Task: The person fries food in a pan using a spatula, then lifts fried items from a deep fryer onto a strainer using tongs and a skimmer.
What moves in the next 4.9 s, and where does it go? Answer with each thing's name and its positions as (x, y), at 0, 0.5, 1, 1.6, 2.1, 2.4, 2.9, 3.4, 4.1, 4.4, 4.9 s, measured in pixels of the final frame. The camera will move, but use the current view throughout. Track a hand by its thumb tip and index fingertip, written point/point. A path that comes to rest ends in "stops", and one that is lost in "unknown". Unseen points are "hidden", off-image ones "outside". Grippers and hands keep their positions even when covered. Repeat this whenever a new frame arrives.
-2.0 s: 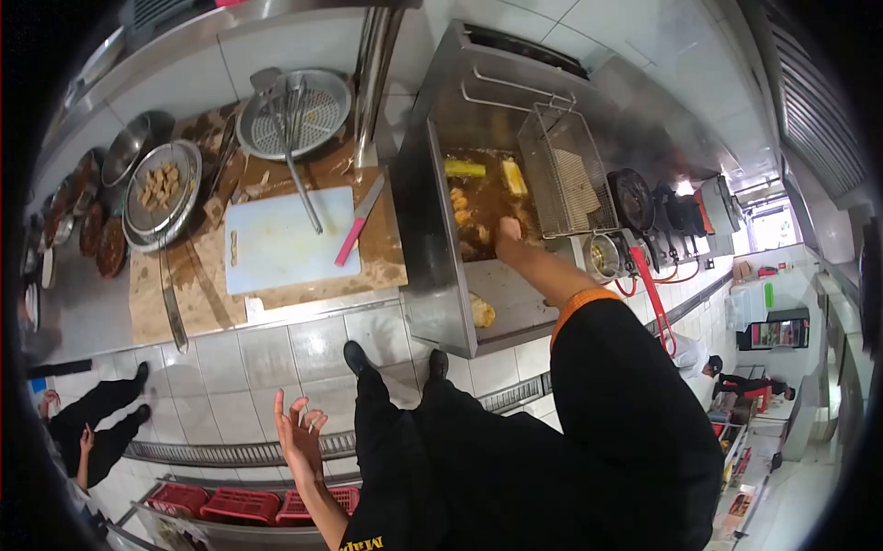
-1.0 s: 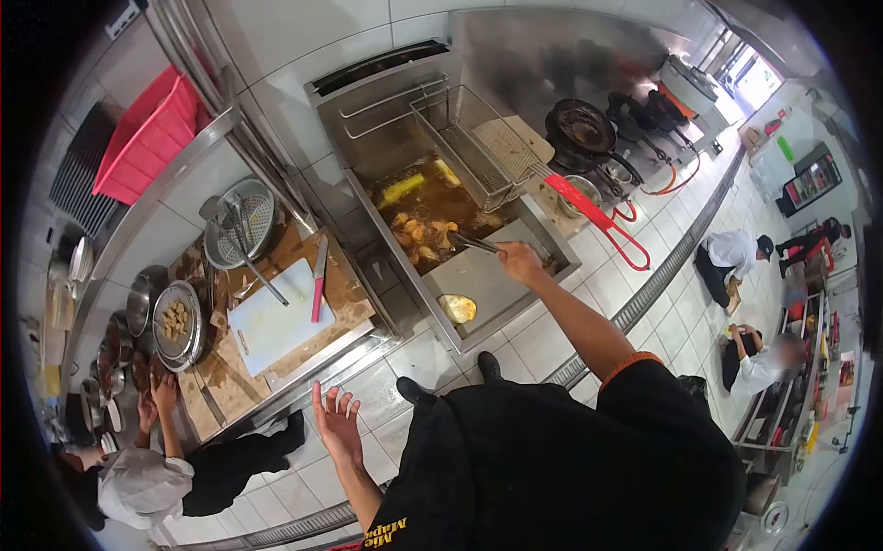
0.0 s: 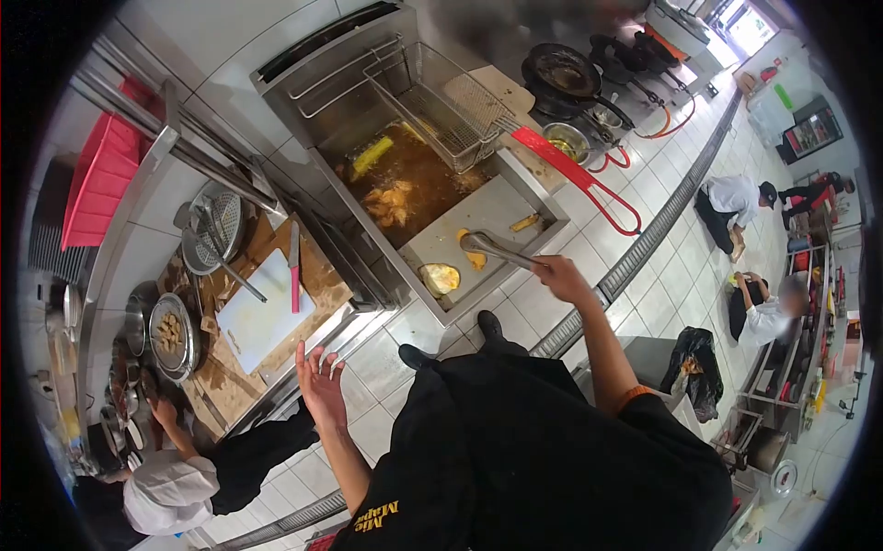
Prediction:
metal tongs: (501, 252) (454, 228) (470, 206) (477, 208) (514, 259) (525, 218) (518, 219) (526, 243) (525, 225) (512, 234) (353, 265)
fried chicken leg: (469, 182) (469, 182) (469, 182) (451, 187) (470, 230) (473, 232) (474, 238) (483, 217) (476, 228) (463, 229) (296, 262)
rectangular fried tempeh piece: (473, 251) (430, 231) hidden hidden hidden hidden hidden hidden hidden hidden hidden
left hand: (305, 362)/(302, 341) (297, 363)/(297, 343) (283, 387)/(282, 370) (292, 390)/(291, 373) (305, 357)/(305, 340) (302, 353)/(303, 336) (319, 366)/(315, 350) (328, 366)/(323, 350) unknown
right hand: (535, 267)/(533, 259) (483, 247)/(487, 245) (473, 231)/(477, 225) (493, 226)/(499, 230) (548, 292)/(550, 301) (555, 243)/(553, 225) (554, 217)/(548, 208) (560, 274)/(558, 257) (560, 233)/(562, 244) (554, 245)/(554, 251) (413, 289)/(409, 273)

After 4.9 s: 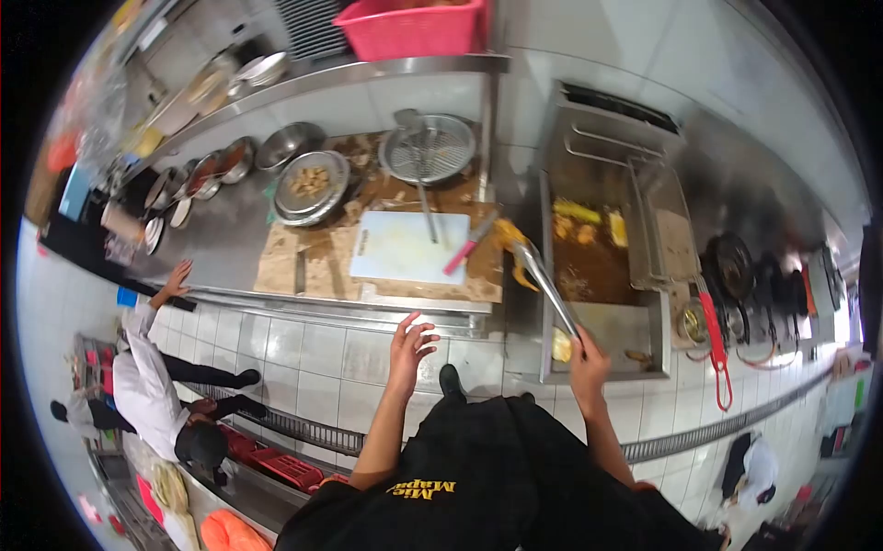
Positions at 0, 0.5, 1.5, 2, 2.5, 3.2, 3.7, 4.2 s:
metal tongs: (548, 287) (326, 205) (607, 349) hidden hidden (631, 375) (632, 371) (616, 377)
fried chicken leg: (513, 245) (309, 183) stops
left hand: (419, 328)/(418, 314) (326, 354)/(326, 341) (473, 263)/(462, 232) (418, 315)/(400, 290) (390, 319)/(379, 301) (462, 295)/(454, 275) (457, 304)/(450, 285) (447, 316)/(439, 296)
right hand: (574, 339)/(580, 326) (354, 215)/(355, 205) (593, 387)/(600, 376) (593, 296)/(591, 295) (577, 299)/(577, 297) (634, 410)/(640, 403) (650, 394)/(653, 381) (629, 416)/(618, 413)

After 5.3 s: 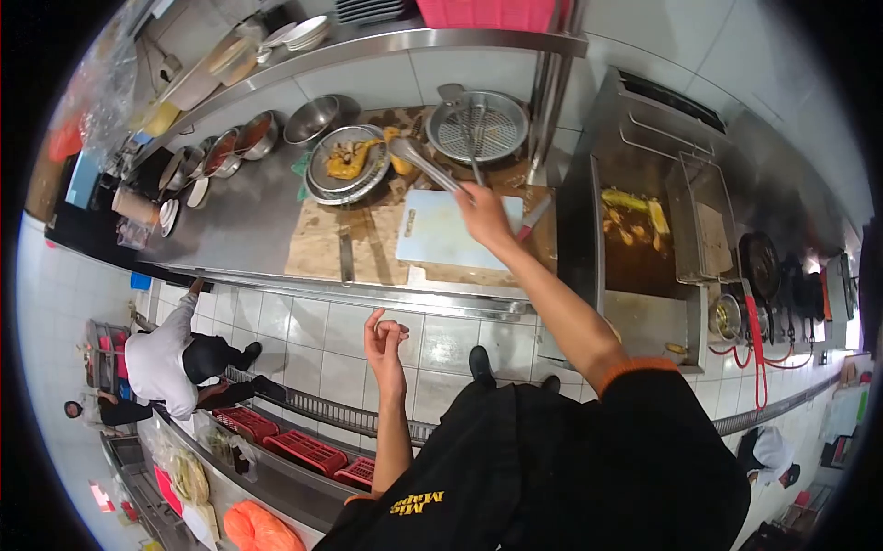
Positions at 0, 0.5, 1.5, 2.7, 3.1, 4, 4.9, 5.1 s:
metal tongs: (429, 168) (602, 263) (646, 342) (629, 345) (617, 351) (514, 153) (652, 232) (646, 245)
rectangular fried tempeh piece: (397, 153) (367, 165) stops
fried egg: (610, 336) (610, 336) (607, 318) (606, 320) (606, 314) (493, 145) stops
left hand: (395, 324)/(384, 309) (398, 306)/(391, 292) (492, 337)/(482, 318) (423, 262)/(423, 248) (418, 262)/(419, 248) (390, 292)/(386, 275) (450, 298)/(442, 282) (438, 318)/(428, 302)
right hand: (456, 189)/(458, 184) (620, 326)/(628, 311) (670, 361)/(665, 361) (642, 378)/(647, 377) (635, 378)/(638, 377) (516, 153)/(525, 154) (645, 242)/(642, 238) (643, 241)/(641, 237)

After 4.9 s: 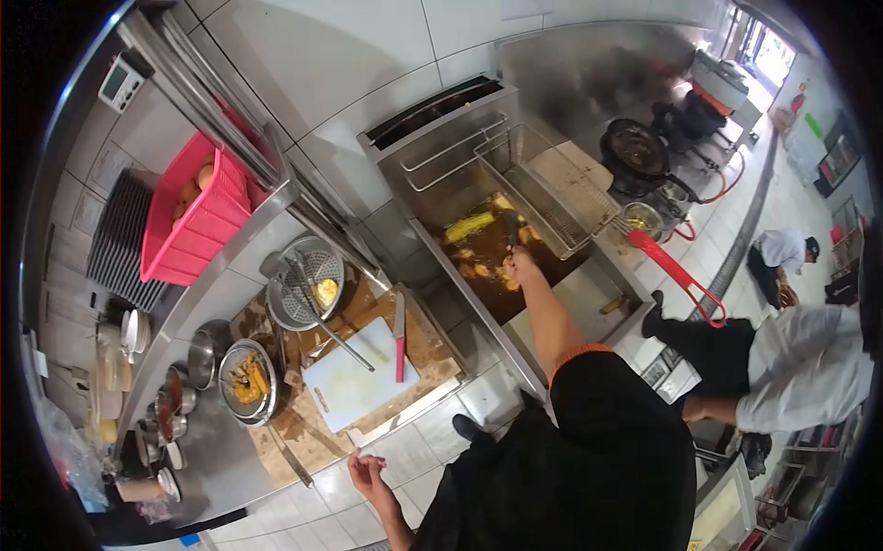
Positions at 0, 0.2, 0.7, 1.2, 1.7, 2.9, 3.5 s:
metal tongs: (512, 231) (522, 237) (531, 273) (514, 288) (478, 239) (577, 339) (580, 335)
long green eggplant: (469, 226) (469, 226) (469, 226) (469, 226) (468, 226) (570, 337) (552, 321)
left hand: (373, 460)/(360, 450) (377, 476)/(363, 469) (378, 436)/(367, 424) (383, 427)/(373, 416) (380, 467)/(368, 458) (379, 427)/(372, 414) (359, 434)/(350, 420)
right hand: (512, 245)/(507, 245) (516, 237)/(513, 234) (526, 292)/(528, 278) (536, 320)/(534, 311) (481, 250)/(484, 246) (598, 366)/(601, 356) (583, 359)/(587, 360)

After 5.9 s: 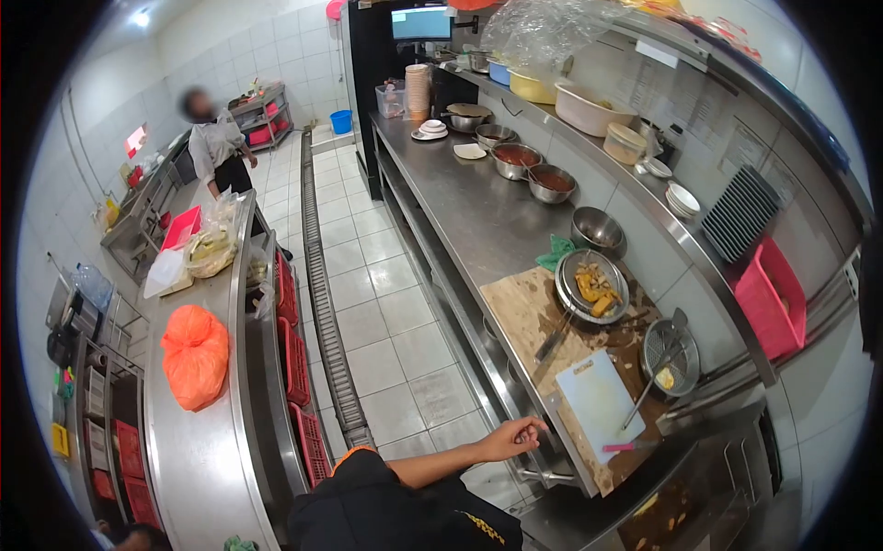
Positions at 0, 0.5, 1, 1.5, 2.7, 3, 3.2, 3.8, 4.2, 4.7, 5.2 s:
metal tongs: hidden outside hidden hidden outside outside outside outside (657, 498) (688, 406) (641, 539)
long green eggplant: hidden outside hidden hidden outside outside outside outside (654, 486) (676, 367) (676, 366)
left hand: (537, 443)/(546, 429) (454, 508)/(463, 495) (364, 451)/(370, 435) (368, 451)/(375, 435) (580, 523)/(593, 514) (605, 493)/(620, 487) (610, 470)/(622, 465) (611, 447)/(623, 441) (612, 434)/(625, 426) (602, 415)/(613, 404) (627, 433)/(634, 425)
right hand: (588, 550)/outside outside outside outside outside outside outside outside (638, 526)/(633, 526) (675, 426)/(678, 426) outside

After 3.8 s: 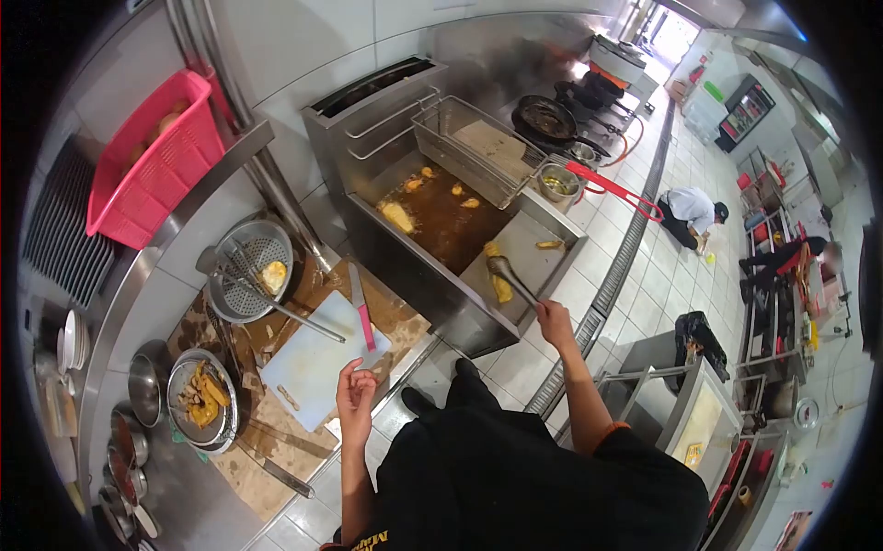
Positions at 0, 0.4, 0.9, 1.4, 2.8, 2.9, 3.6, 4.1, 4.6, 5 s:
metal tongs: (517, 284) (428, 274) (300, 266) (475, 243) (527, 295) (520, 297) (513, 291) (514, 283) (278, 252) (258, 274)
long green eggplant: (498, 273) (408, 254) (261, 255) stops
pale yellow cabbage wedge: (396, 215) (396, 215) (396, 215) (396, 215) (396, 215) (396, 215) (499, 275) (492, 254) (262, 239) (248, 255)
left hand: (373, 382)/(361, 361) (356, 388)/(342, 369) (337, 410)/(320, 396) (350, 370)/(337, 356) (377, 355)/(368, 340) (373, 355)/(363, 341) (365, 361)/(356, 346) (363, 365)/(353, 346) (332, 402)/(316, 389) (316, 431)/(298, 421)
right hand: (536, 303)/(537, 308) (470, 296)/(469, 296) (327, 282)/(327, 271) (499, 261)/(493, 256) (540, 328)/(540, 316) (532, 328)/(530, 317) (518, 321)/(524, 312) (537, 320)/(533, 312) (315, 265)/(310, 256) (288, 284)/(290, 270)

